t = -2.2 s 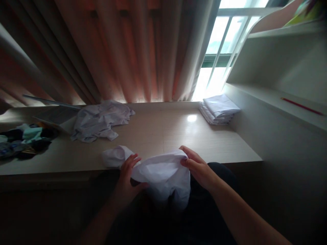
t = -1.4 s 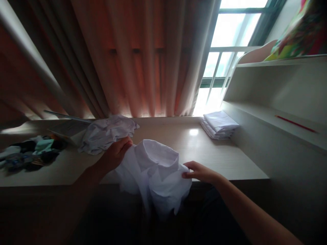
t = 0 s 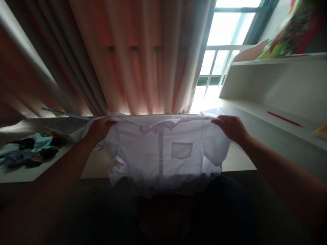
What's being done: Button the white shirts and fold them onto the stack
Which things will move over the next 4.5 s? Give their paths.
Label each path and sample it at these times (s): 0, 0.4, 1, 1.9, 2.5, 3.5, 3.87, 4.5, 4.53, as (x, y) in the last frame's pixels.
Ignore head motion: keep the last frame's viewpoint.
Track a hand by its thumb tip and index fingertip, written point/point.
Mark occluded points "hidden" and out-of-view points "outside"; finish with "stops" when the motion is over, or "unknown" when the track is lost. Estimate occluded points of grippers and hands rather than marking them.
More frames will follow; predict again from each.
white long-sleeved button shirt: (161, 155) (161, 146) (167, 163) (165, 158) (165, 153) (166, 150) (166, 154) stops
left hand: (118, 122)/(117, 123) (94, 111)/(93, 111) (144, 132)/(144, 130) (143, 130)/(141, 127) (143, 128)/(142, 124) (138, 180)/(134, 185) (135, 180)/(134, 179) (129, 186)/(126, 189) (128, 185)/(125, 187)
right hand: (210, 122)/(217, 127) (231, 107)/(231, 110) (185, 133)/(187, 132) unknown

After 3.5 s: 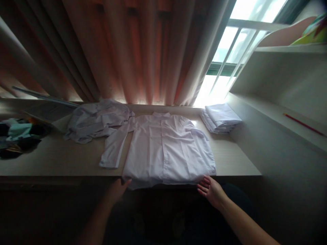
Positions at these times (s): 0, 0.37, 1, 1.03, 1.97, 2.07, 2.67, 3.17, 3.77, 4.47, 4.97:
white long-sleeved button shirt: (165, 148) (164, 152) (163, 151) (163, 151) (162, 147) (161, 147) (158, 150) (158, 149) (155, 149) (159, 149) (159, 149)
left hand: (131, 181)/(127, 184) (128, 180)/(127, 179) (121, 186)/(117, 189) (120, 185)/(117, 187) (140, 169)/(141, 169) (148, 169)/(148, 163) (136, 185)/(146, 169) (143, 173)/(145, 168) (141, 154)/(142, 154) (141, 152)/(143, 154) (143, 155)/(143, 157)
right hand: (203, 175)/(203, 177) (201, 175)/(201, 177) (220, 162)/(223, 162) (218, 162)/(222, 163) (245, 160)/(249, 161) (249, 160)/(254, 162) (254, 143)/(254, 144) (270, 115)/(267, 113) (162, 95)/(164, 98) (179, 140)/(177, 140) (196, 139)/(194, 136)

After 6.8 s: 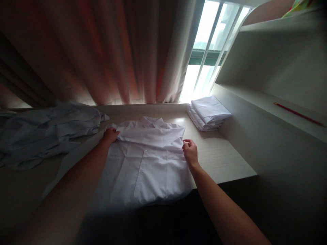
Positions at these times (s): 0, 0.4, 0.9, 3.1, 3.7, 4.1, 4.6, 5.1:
white long-sleeved button shirt: (142, 162) (143, 163) (144, 162) hidden hidden (164, 180) (160, 175) (159, 173)
right hand: (184, 142)/(183, 141) (182, 135)/(181, 136) (182, 132)/(183, 134) (178, 168)/(175, 157) (176, 164)/(177, 150) (200, 150)/(199, 145) (188, 140)/(190, 140) (189, 140)/(189, 141)

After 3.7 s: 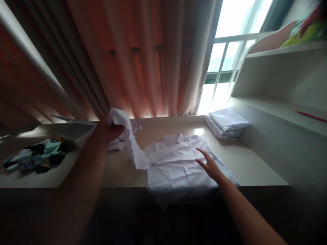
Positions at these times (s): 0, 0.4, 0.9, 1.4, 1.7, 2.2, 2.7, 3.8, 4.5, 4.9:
white long-sleeved button shirt: hidden (187, 169) (184, 167) (183, 167) (182, 168) (172, 168) (172, 165) (171, 159) stops
right hand: (197, 160)/(197, 150) (218, 151)/(217, 148) (207, 145)/(209, 146) (209, 145)/(209, 147) (208, 147)/(211, 148) (199, 149)/(200, 151) (186, 153)/(187, 146) (186, 138)/(190, 133) unknown

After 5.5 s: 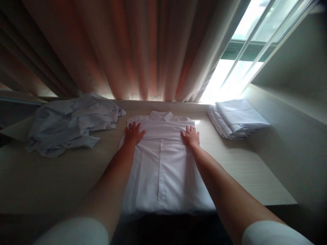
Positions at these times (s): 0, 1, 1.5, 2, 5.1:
white long-sleeved button shirt: (161, 160) (160, 159) (162, 166) (162, 169) hidden
left hand: (145, 130)/(139, 124) (144, 128)/(140, 122) (135, 157)/(134, 149) unknown
right hand: (182, 131)/(188, 126) (182, 130)/(187, 125) (204, 144)/(205, 138) (217, 213)/(222, 199) unknown

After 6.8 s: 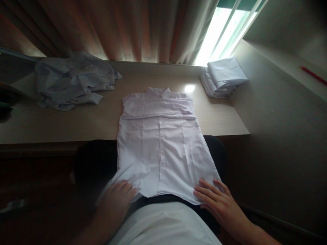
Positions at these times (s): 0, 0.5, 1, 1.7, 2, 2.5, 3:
white long-sleeved button shirt: (160, 144) (160, 141) (161, 123) (159, 117) (156, 118) stops
left hand: (127, 200)/(137, 192) (117, 188)/(130, 182) (122, 103)/(124, 107) (139, 89)/(138, 90) (135, 88)/(134, 86) (135, 109)/(132, 103) (131, 116)/(130, 110)
right hand: (203, 205)/(193, 194) (213, 187)/(203, 182) (204, 99)/(204, 100) (179, 89)/(179, 92) (172, 90)/(173, 86) (168, 115)/(173, 107) (175, 124)/(180, 116)

